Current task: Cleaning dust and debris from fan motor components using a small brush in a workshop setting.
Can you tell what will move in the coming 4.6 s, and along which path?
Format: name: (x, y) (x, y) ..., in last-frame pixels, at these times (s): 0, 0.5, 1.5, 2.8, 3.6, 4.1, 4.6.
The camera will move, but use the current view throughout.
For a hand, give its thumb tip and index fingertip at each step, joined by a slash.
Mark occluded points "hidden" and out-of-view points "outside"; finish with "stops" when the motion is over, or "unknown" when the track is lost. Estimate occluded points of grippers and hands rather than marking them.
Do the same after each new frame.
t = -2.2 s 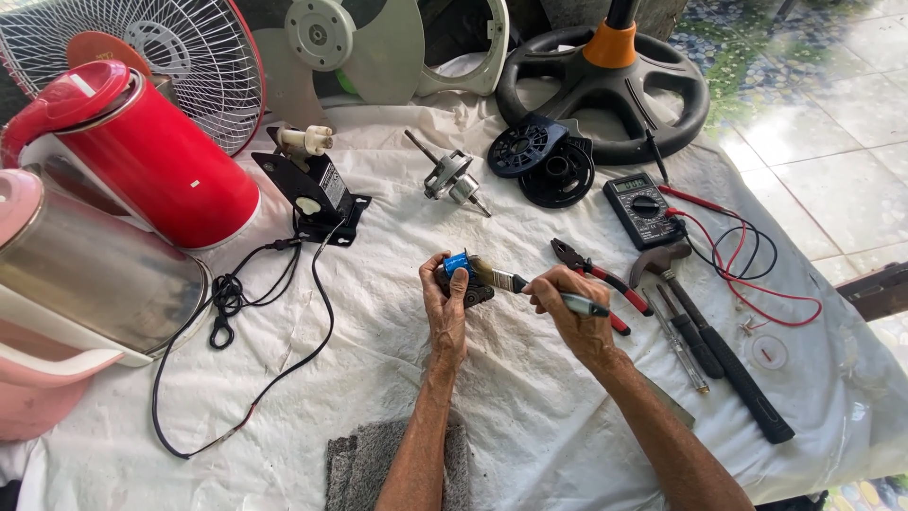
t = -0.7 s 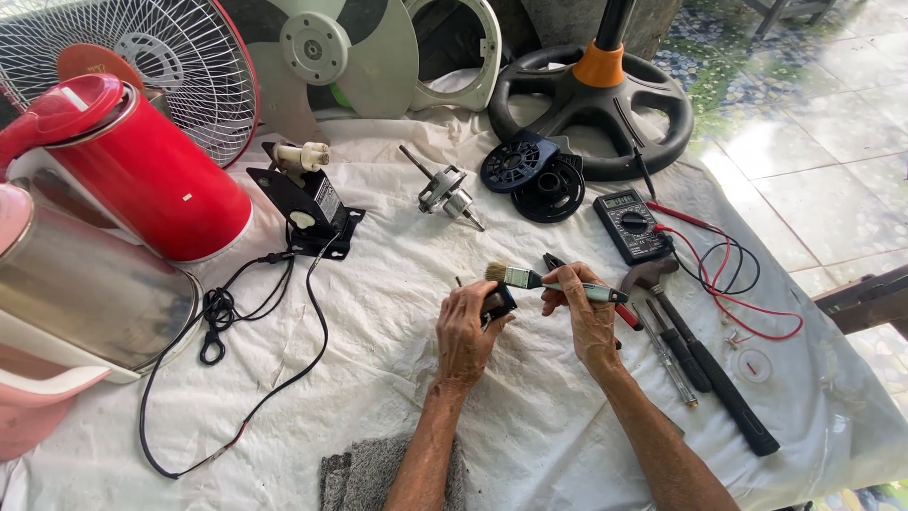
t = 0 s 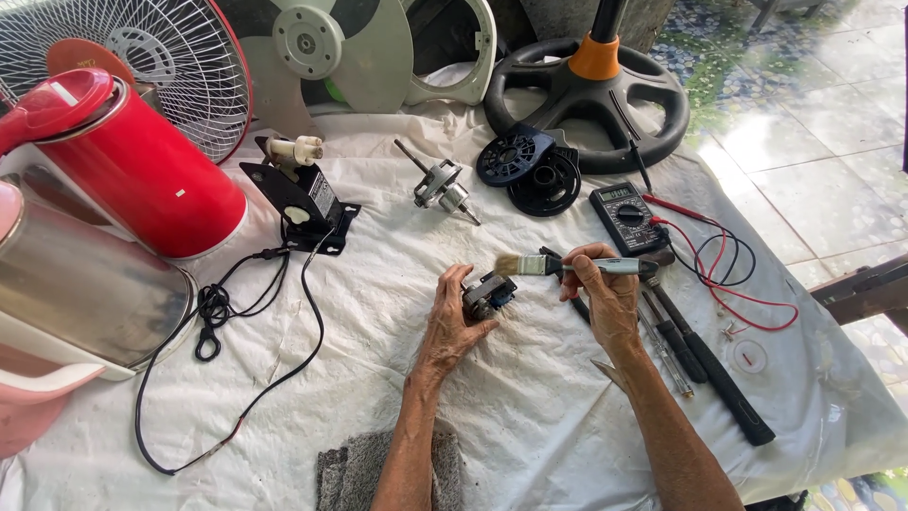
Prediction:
small paintbrush: (573, 265) (561, 287) (560, 292) (570, 280) (581, 277) (566, 275) (566, 277)
left hand: (500, 322)/(474, 265) (500, 322)/(482, 283) (505, 325)/(478, 294) (501, 314)/(480, 289) (493, 308)/(481, 282) (478, 306)/(475, 271) (514, 333)/(474, 269)
right hand: (577, 253)/(565, 259) (556, 270)/(542, 284) (557, 270)/(544, 289) (570, 257)/(553, 273) (581, 252)/(563, 273) (569, 258)/(550, 272) (560, 259)/(546, 273)

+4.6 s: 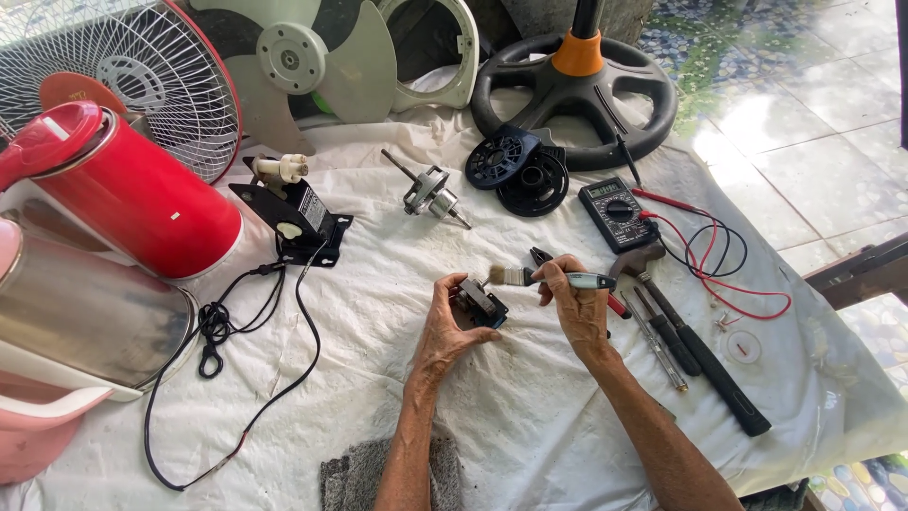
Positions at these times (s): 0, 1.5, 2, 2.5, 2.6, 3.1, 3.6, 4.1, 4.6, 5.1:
small paintbrush: (552, 278) (534, 293) (534, 295) (546, 285) (539, 284) (542, 281) (543, 279) (545, 278) (539, 283) (539, 283)
right hand: (545, 261)/(533, 275) (525, 280)/(519, 296) (525, 281)/(517, 299) (543, 269)/(528, 284) (534, 270)/(523, 284) (533, 268)/(524, 280) (536, 264)/(527, 279) (547, 264)/(530, 279) (538, 268)/(525, 286) (539, 267)/(526, 285)

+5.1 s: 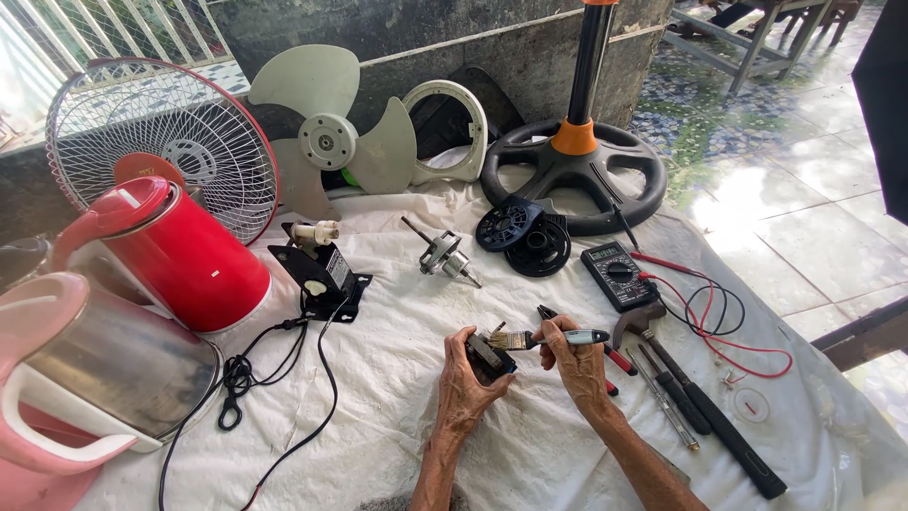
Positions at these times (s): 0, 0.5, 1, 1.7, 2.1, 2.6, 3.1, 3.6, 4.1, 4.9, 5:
small paintbrush: (548, 339) (559, 335) (546, 341) (538, 340) (527, 346) (525, 345) (540, 340) (516, 364) (516, 364) (547, 324) (541, 329)
right hand: (548, 324)/(536, 341) (559, 316)/(543, 332) (546, 325)/(538, 339) (531, 342)/(529, 337) (515, 352)/(514, 347) (512, 349)/(514, 343) (533, 336)/(530, 335) (508, 356)/(506, 360) (507, 362)/(507, 363) (546, 315)/(535, 318) (538, 320)/(532, 323)

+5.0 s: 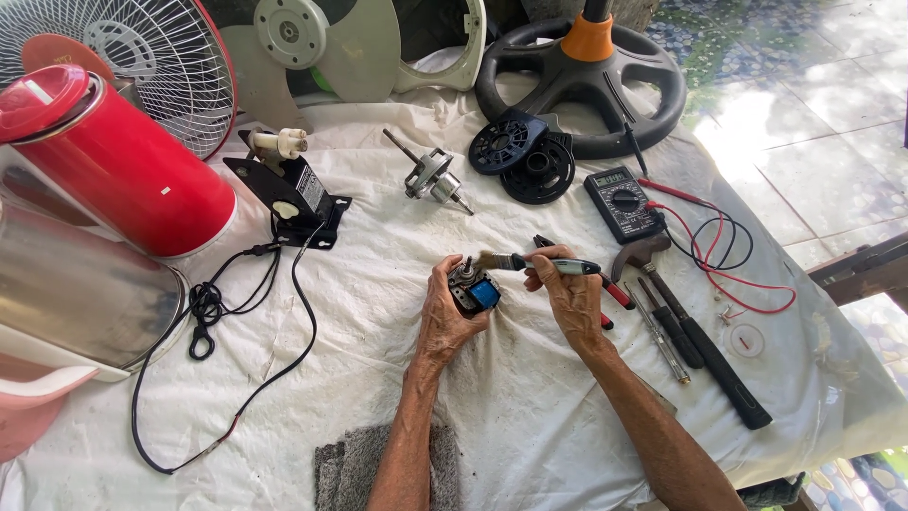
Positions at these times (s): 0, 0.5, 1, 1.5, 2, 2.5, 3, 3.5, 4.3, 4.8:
small motor with blue coil: (472, 291) (475, 289) (468, 284) (456, 275) (448, 277) (438, 276) (443, 283) (436, 281) (437, 278) (433, 274)
small paintbrush: (538, 263) (546, 261) (554, 255) (560, 256) (553, 257) (557, 258) (534, 267) (525, 275) (523, 278) (506, 291)
left hand: (488, 308)/(461, 250) (488, 313)/(465, 254) (494, 305)/(462, 256) (471, 293)/(443, 256) (453, 285)/(443, 252) (426, 273)/(433, 249) (427, 277)/(445, 254) (419, 273)/(440, 253) (419, 274)/(436, 253) (413, 270)/(429, 252)
right hand: (536, 254)/(529, 256) (542, 251)/(533, 253) (563, 242)/(544, 246) (563, 243)/(547, 247) (561, 249)/(542, 249) (565, 246)/(546, 250) (549, 256)/(530, 259) (532, 272)/(521, 272) (522, 275)/(511, 277) (508, 288)/(498, 287)

